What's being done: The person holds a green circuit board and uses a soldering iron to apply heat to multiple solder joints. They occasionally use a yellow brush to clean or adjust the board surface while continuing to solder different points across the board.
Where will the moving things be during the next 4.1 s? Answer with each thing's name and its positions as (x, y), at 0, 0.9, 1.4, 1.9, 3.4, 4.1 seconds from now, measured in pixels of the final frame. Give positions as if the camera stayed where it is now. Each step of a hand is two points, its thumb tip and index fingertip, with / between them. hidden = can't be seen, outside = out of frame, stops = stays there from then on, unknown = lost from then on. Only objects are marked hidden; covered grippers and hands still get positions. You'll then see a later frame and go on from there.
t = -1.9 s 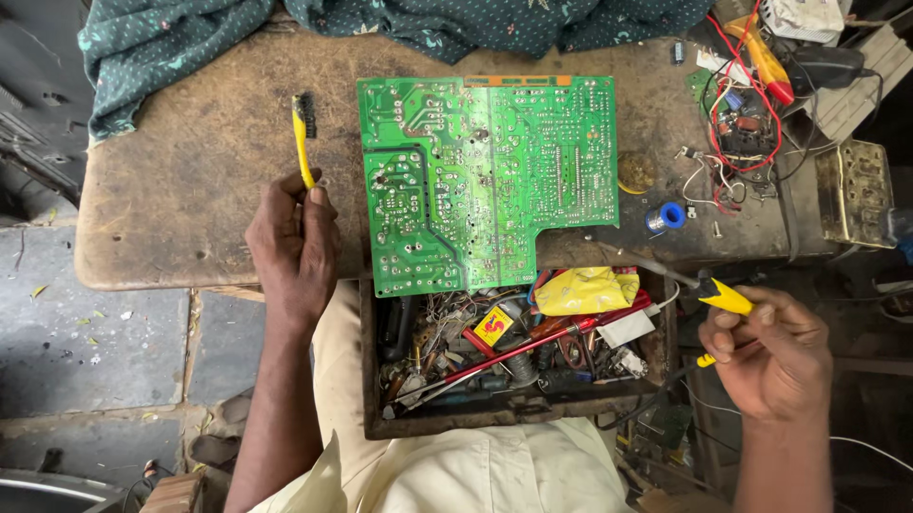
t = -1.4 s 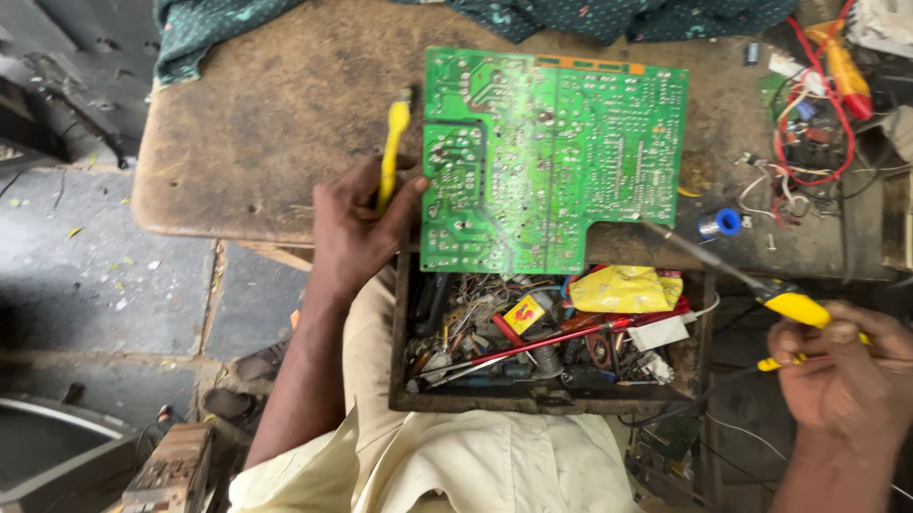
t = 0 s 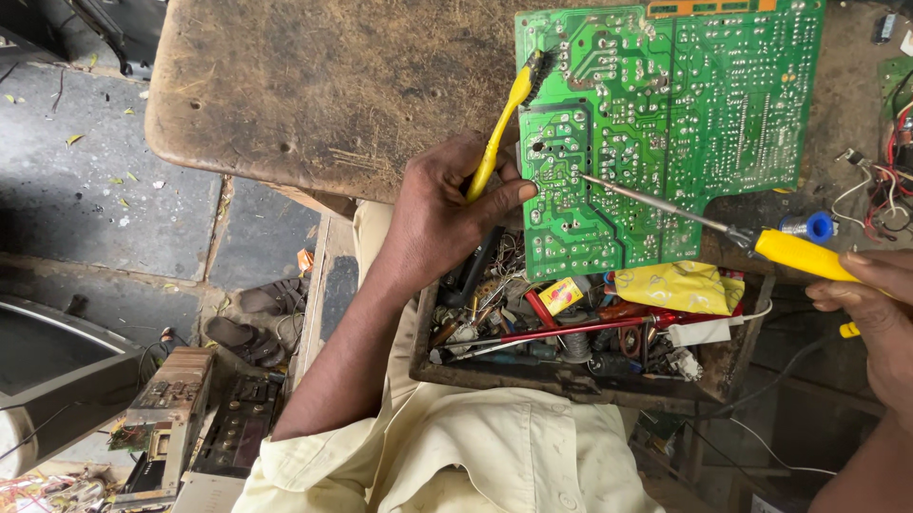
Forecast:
green circuit board: (659, 131) (654, 135) (659, 133) (657, 135) (686, 145) (686, 145)
yellow-handled soldering iron: (773, 245) (763, 261) (753, 248) stops
yellow brush: (489, 157) (486, 160) (488, 159) (487, 160) (546, 164) (582, 177)
left hand: (529, 192)/(513, 187) (521, 195)/(507, 186) (523, 187)/(506, 182) (521, 187)/(506, 180) (523, 233)/(553, 156) (549, 255)/(579, 181)
right hand: (853, 277)/(846, 246) (837, 319)/(835, 286) (818, 301)/(820, 266) (805, 299)/(802, 269) (803, 304)/(795, 261) (821, 300)/(818, 266)

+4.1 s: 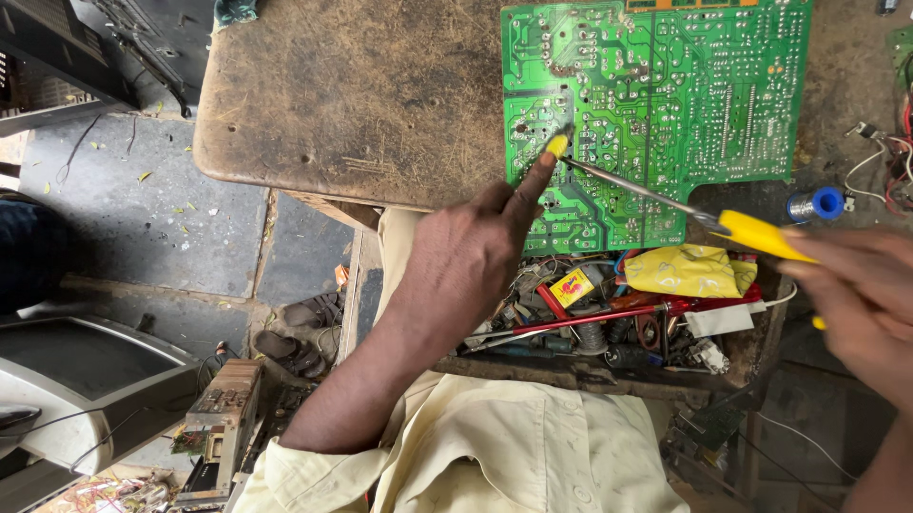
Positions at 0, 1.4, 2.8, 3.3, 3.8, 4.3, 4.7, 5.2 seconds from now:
yellow-handled soldering iron: (736, 227) (767, 229) (746, 229) (910, 41) (812, 231) (761, 243) stops
yellow brush: (551, 152) (487, 149) (556, 150) (595, 207) (551, 189) (492, 172) (489, 167) (489, 165)
left hand: (528, 225)/(548, 156) (516, 175)/(502, 107) (543, 218)/(540, 148) (550, 253)/(568, 212) (531, 248)/(528, 210) (521, 204)/(507, 136) stops
right hand: (810, 268)/(804, 235) (847, 267)/(848, 255) (813, 267)/(817, 248) (864, 285)/(869, 269) (878, 289)/(880, 279) (832, 288)/(837, 271) (824, 290)/(832, 274) (826, 296)/(827, 273)

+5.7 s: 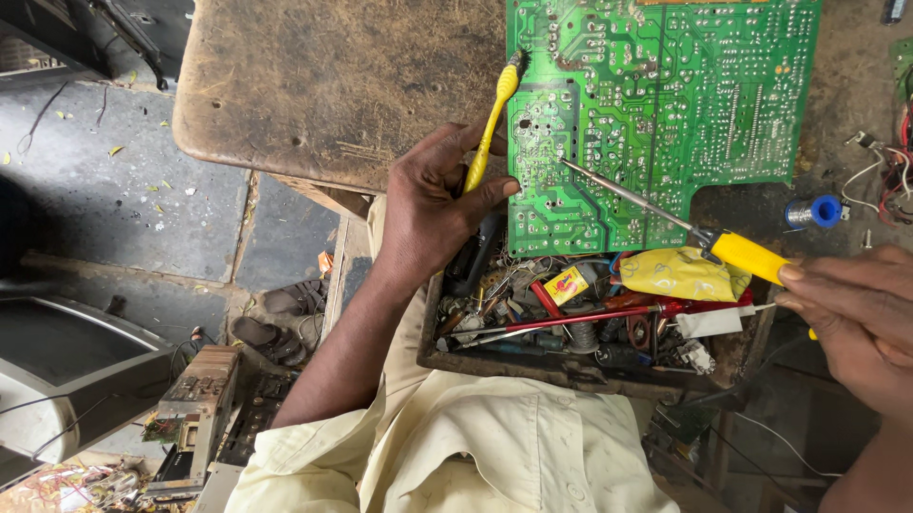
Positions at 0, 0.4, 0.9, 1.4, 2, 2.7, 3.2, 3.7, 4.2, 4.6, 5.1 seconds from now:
green circuit board: (652, 114) (651, 114) (650, 114) (652, 116) (652, 117) (652, 122) (648, 123) (648, 123) (648, 123) (633, 127) (632, 126)
yellow-handled soldering iron: (728, 248) (718, 255) (712, 252) (720, 254) (720, 246) (720, 244) (716, 245) (864, 241) (804, 272) (766, 292) (720, 285)
yellow brush: (484, 148) (483, 149) (480, 148) (481, 150) (481, 151) (498, 169) (546, 155) (585, 275) (574, 267) (471, 156) (471, 154)
left hand: (513, 188)/(503, 124) (514, 188)/(503, 127) (512, 187)/(501, 130) (509, 189)/(499, 126) (510, 188)/(501, 122) (503, 203)/(490, 134) (533, 229)/(530, 154) (541, 284)/(569, 258) (518, 282)/(517, 268) (509, 191)/(480, 115) (508, 194)/(490, 126)
right hand: (782, 299)/(792, 275) (771, 314)/(777, 284) (761, 301)/(766, 280) (766, 303)/(768, 271) (771, 288)/(773, 267) (783, 287)/(774, 263) (775, 285)/(770, 263) (836, 295)/(839, 295) unknown

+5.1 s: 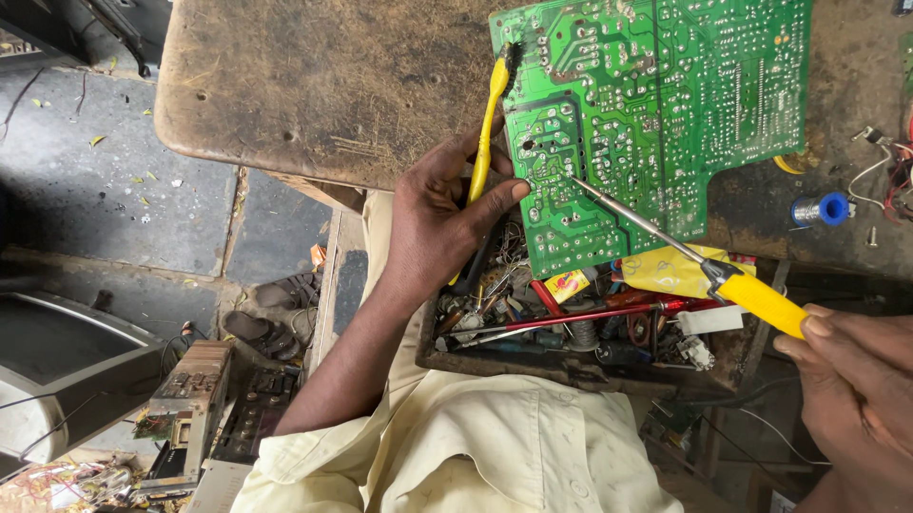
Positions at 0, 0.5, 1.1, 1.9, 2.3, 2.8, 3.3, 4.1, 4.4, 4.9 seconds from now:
green circuit board: (652, 123) (656, 126) (654, 126) (655, 123) (658, 124) (660, 126) (660, 124) (664, 119) (671, 121) (673, 127)
yellow-handled soldering iron: (735, 286) (730, 293) (742, 279) (699, 304) (663, 328) (654, 329) (728, 270) (741, 228) stops
yellow brush: (482, 151) (487, 152) (487, 153) (492, 153) (495, 153) (496, 154) (498, 154) (503, 151) (527, 164) (574, 158)
left hand: (521, 194)/(502, 121) (525, 192)/(514, 151) (524, 193)/(506, 121) (528, 191)/(514, 160) (533, 193)/(519, 158) (532, 195)/(515, 170) (532, 193)/(515, 172) (523, 180)/(500, 126) (529, 211)/(512, 132) (551, 243)/(560, 165)
right hand: (794, 343)/(814, 336) (788, 344)/(804, 341) (800, 330)/(812, 315) (736, 356)/(754, 325) (683, 376)/(709, 351) (674, 377)/(696, 353) (772, 310)/(775, 282) (784, 256)/(785, 236) (784, 254)/(787, 237) (776, 255)/(782, 238)

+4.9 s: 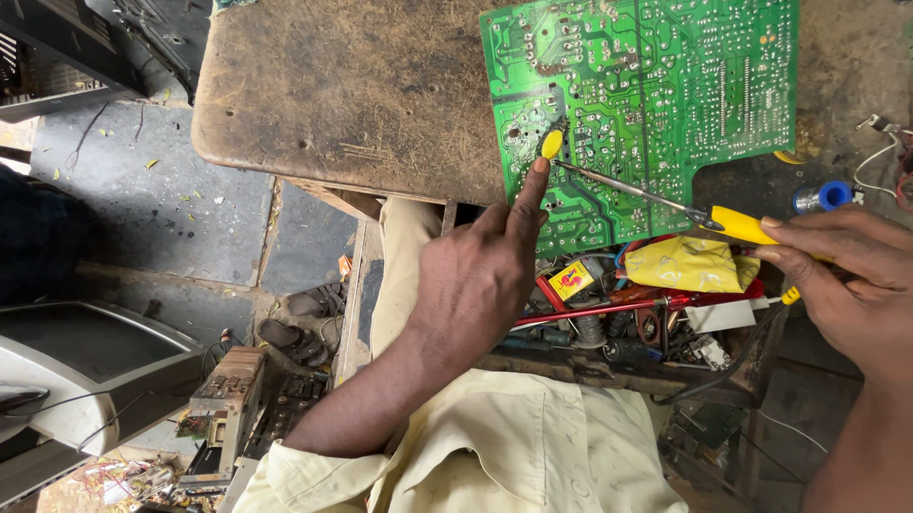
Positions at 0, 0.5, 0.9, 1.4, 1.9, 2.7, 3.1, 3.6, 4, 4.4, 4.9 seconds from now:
yellow-handled soldering iron: (725, 221) (897, 341) (805, 233) (739, 244) (734, 243) (735, 237) (732, 232) (723, 234) (912, 354) (893, 225) (786, 229)
yellow brush: (548, 152) (580, 236) (482, 151) (474, 148) (478, 143) (483, 140) (486, 147) (544, 156) (519, 145) (580, 198) (465, 112)
left hand: (532, 234)/(532, 159) (547, 268)/(574, 210) (513, 219)/(509, 149) (503, 180)/(478, 109) (510, 181)/(491, 108) (512, 178)/(493, 104) (503, 181)/(479, 112) (533, 234)/(528, 166) (532, 239)/(542, 181) (518, 279)/(539, 245) (506, 137)/(469, 66)
right hand: (767, 243)/(771, 225) (886, 289)/(899, 274) (852, 283)/(857, 268) (787, 275)/(797, 262) (780, 275)/(787, 259) (779, 274)/(788, 248) (782, 267)/(784, 236) (775, 266)/(774, 234) (892, 282)/(897, 271) outside/(903, 291) (840, 279)/(850, 267)

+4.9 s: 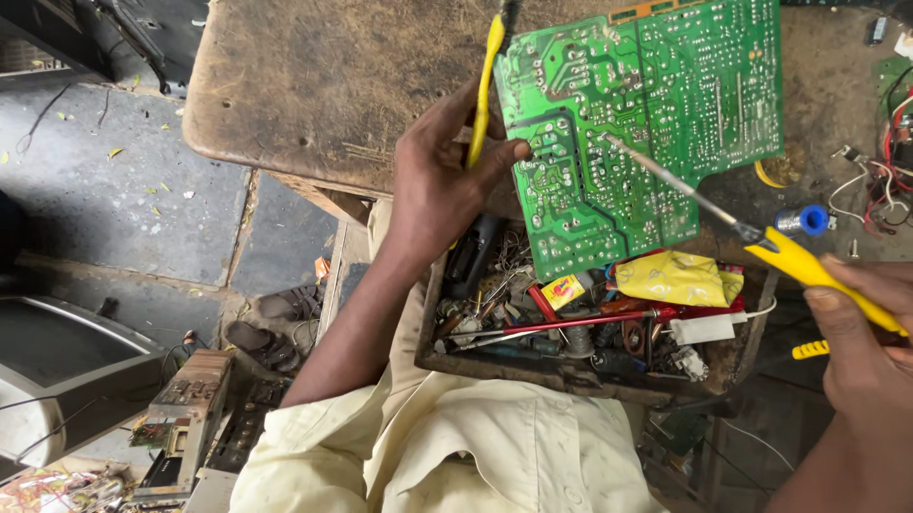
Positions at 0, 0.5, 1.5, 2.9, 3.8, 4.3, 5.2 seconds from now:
yellow-handled soldering iron: (776, 248) (740, 234) (744, 240) (753, 217) (732, 237) (738, 229) (738, 233)
yellow brush: (481, 120) (487, 94) stops
left hand: (521, 147)/(488, 74) (519, 134)/(504, 63) (520, 134)/(503, 59) (523, 139)/(508, 53) stops
right hand: (825, 297)/(834, 286) (788, 273)/(798, 256) (795, 290)/(809, 266) (812, 259)/(812, 228) (780, 280)/(776, 244) (787, 273)/(786, 234) (786, 269)/(790, 248)

